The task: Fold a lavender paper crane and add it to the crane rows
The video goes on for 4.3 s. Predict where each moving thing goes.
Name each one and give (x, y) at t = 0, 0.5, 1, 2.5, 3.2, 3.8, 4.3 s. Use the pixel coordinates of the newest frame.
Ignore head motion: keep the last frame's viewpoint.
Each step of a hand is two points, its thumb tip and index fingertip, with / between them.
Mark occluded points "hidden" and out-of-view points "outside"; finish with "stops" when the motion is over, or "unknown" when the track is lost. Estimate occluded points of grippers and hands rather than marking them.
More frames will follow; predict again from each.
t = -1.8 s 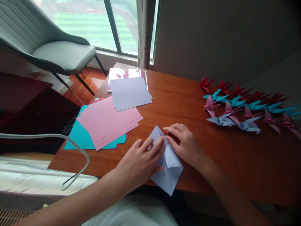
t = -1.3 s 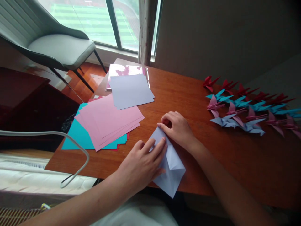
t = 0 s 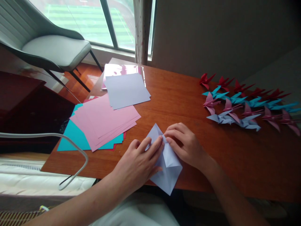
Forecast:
left hand: (162, 168)/(164, 145) (162, 167)/(163, 147) (162, 166)/(163, 146) (163, 167)/(164, 145) (162, 166)/(165, 145) (163, 165)/(164, 145) (153, 159)/(156, 143)
right hand: (170, 139)/(165, 139) (171, 162)/(163, 160) (172, 164)/(165, 161) (154, 120)/(159, 121) (168, 141)/(172, 137) (154, 117)/(159, 119) (174, 132)/(172, 133)

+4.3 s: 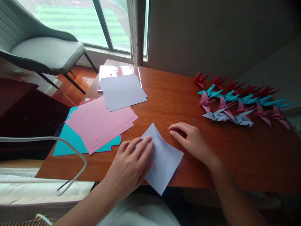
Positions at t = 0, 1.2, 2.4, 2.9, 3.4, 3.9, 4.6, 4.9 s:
creased lavender origami paper: (160, 159) (161, 160) (156, 159) (153, 160) (154, 162) (158, 163) (160, 162) (160, 161)
left hand: (152, 159)/(154, 144) (155, 158)/(161, 146) (140, 145)/(137, 136) (145, 147)/(141, 152) (147, 155)/(150, 139) (149, 163)/(154, 141) (163, 171)/(160, 144) (163, 169)/(160, 144)
right hand: (172, 131)/(169, 132) (159, 127)/(163, 127) (167, 145)/(159, 136) (158, 148)/(156, 135) (157, 147)/(156, 134) (157, 142)/(156, 130) (160, 141)/(156, 126) (160, 138)/(157, 125)

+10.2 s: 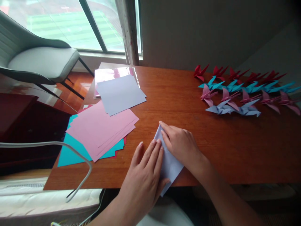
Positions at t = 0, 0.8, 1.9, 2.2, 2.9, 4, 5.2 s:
creased lavender origami paper: (166, 161) (170, 159) (171, 157) (171, 157) (173, 156) (174, 160) (164, 154)
left hand: (171, 177)/(165, 149) (176, 184)/(167, 150) (177, 183)/(168, 150) (178, 183)/(169, 150) (174, 174)/(169, 146) (172, 180)/(168, 148) (151, 154)/(152, 136)
right hand: (164, 132)/(160, 122) (156, 134)/(164, 129) (160, 118)/(166, 119) (158, 124)/(166, 119) (153, 140)/(153, 127) (153, 147)/(146, 126) (180, 140)/(178, 136)

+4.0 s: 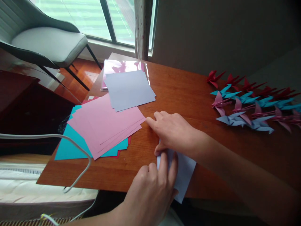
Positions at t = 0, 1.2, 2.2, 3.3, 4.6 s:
creased lavender origami paper: (180, 168) (170, 161) (173, 183) (174, 158) (182, 142)
left hand: (174, 188)/(174, 154) (156, 158)/(159, 140) (158, 146)/(159, 132) (163, 146)/(170, 137) (166, 136)/(162, 123)
right hand: (157, 150)/(152, 127) (188, 147)/(186, 143) (194, 154)/(195, 137) (181, 135)/(187, 142) (212, 136)/(205, 136)

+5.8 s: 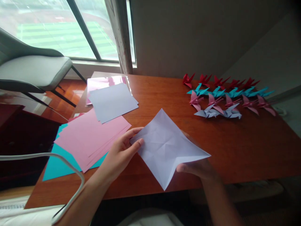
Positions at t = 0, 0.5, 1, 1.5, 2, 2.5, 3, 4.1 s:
left hand: (146, 139)/(148, 129) (146, 139)/(148, 130) (148, 139)/(149, 129) (145, 143)/(145, 124) (149, 149)/(147, 121) (152, 156)/(144, 120) (154, 158)/(148, 123) (145, 146)/(150, 137)
right hand: (178, 169)/(173, 132) (176, 158)/(177, 133) (175, 156)/(176, 132) (175, 152)/(178, 130) (176, 154)/(179, 132) (175, 156)/(176, 134) (172, 158)/(174, 136) (175, 153)/(173, 134)

